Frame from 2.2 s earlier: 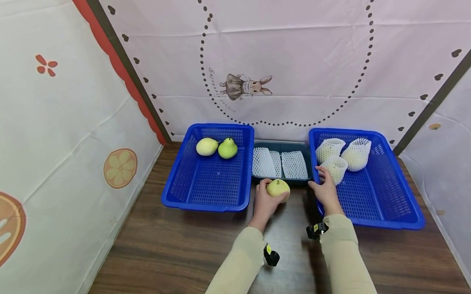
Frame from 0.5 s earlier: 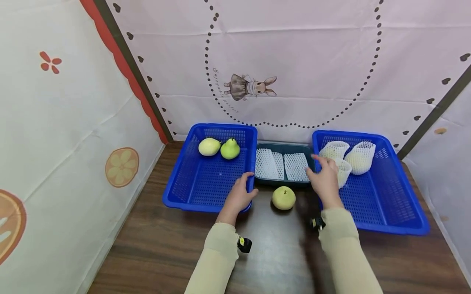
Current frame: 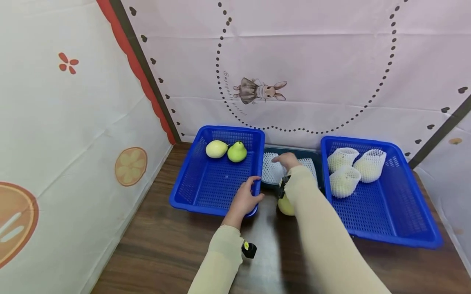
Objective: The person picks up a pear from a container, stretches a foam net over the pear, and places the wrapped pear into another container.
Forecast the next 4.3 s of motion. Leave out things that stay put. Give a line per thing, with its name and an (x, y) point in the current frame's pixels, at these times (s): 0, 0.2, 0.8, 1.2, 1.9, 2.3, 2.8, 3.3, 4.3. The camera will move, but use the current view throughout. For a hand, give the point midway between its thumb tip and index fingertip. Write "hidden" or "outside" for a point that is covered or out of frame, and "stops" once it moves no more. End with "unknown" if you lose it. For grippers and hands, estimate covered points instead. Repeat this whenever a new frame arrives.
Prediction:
round yellow pear: (285, 206) (285, 206) (285, 206) (285, 206) (285, 206) (291, 205) (291, 204) (288, 203) (276, 197)
white foam net sleeve: (272, 168) (270, 167) (275, 165) (278, 166) (251, 172) (247, 175) stops
left hand: (252, 184) (252, 185) (252, 185) (251, 175) (235, 168) (231, 169) (239, 167) (236, 167) (244, 173)
right hand: (268, 157) (263, 164) (271, 163) (273, 165) (284, 184) (281, 194) (281, 201) (276, 199) (268, 189)

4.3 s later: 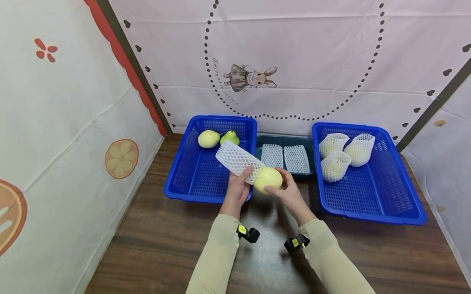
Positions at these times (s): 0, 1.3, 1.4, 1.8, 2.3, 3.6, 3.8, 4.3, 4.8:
round yellow pear: (268, 180) (267, 174) (267, 173) (266, 171) (265, 168) (266, 167) (266, 164) (270, 166) (338, 143)
white foam net sleeve: (240, 163) (263, 164) (263, 165) (264, 165) (264, 166) (266, 164) (266, 164) (270, 167) (340, 145)
left hand: (237, 162) (256, 170) (256, 170) (256, 171) (253, 165) stops
right hand: (261, 176) (264, 168) (265, 168) (266, 167) (266, 167) (273, 165) (268, 162) (263, 166) (329, 142)

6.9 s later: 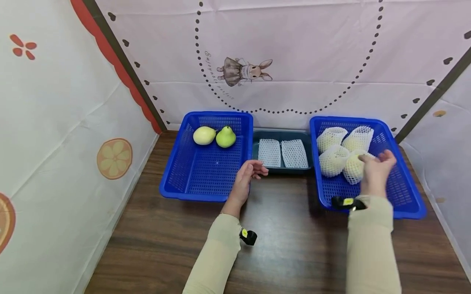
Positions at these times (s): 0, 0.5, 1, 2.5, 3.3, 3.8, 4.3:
round yellow pear: (205, 136) (205, 136) (205, 136) (213, 153) (241, 155) (263, 162) (280, 175)

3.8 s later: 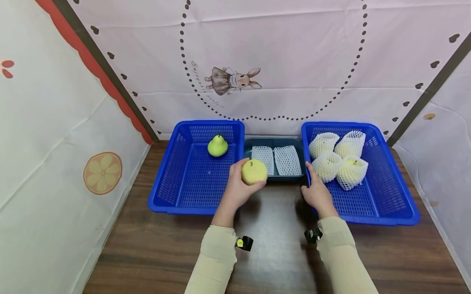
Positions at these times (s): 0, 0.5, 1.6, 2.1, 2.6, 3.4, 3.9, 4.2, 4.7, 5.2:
round yellow pear: (254, 172) (272, 185) (276, 194) stops
white foam net sleeve: (287, 161) (287, 161) (287, 161) (287, 161) (287, 161) (279, 162) (278, 151) (267, 173) (248, 174) (231, 177)
left hand: (247, 169) (263, 182) (266, 192) (234, 181) (232, 185) (232, 187) (232, 178) (247, 170) (230, 170) (217, 167)
right hand: (296, 172) (296, 173) (296, 173) (295, 173) (270, 135) (279, 150) (273, 140) (264, 159) (272, 168) (267, 193)

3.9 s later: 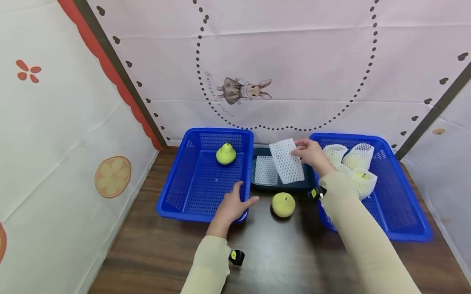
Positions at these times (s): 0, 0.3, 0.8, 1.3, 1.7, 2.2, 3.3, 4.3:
round yellow pear: (283, 205) (283, 205) (283, 205) (284, 205) (283, 204) (285, 201) (266, 201) (270, 192)
white foam net sleeve: (287, 161) (276, 182) (257, 183) (241, 185) (240, 184) (237, 185) (244, 177) (269, 184)
left hand: (241, 186) (257, 179) (240, 178) (226, 175) (226, 173) (223, 174) (240, 181) (258, 191)
right hand: (282, 150) (274, 169) (281, 178) (275, 203) (273, 202) (276, 198) (261, 195) (267, 185)

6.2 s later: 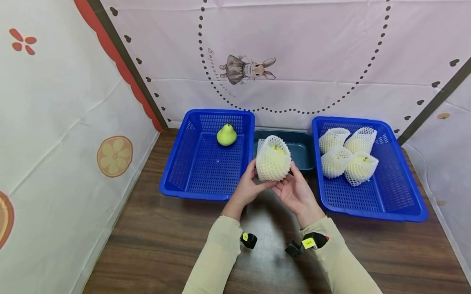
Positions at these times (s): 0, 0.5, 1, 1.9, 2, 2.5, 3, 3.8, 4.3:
round yellow pear: (273, 163) (270, 161) (275, 162) (343, 170) (340, 176) (338, 188) (341, 191) stops
white foam net sleeve: (273, 159) (269, 159) (275, 160) (342, 170) (339, 178) (337, 187) (341, 190) stops
right hand: (274, 163) (276, 162) (270, 159) (330, 166) (328, 173) (326, 183) (326, 182) (281, 176) (292, 174)

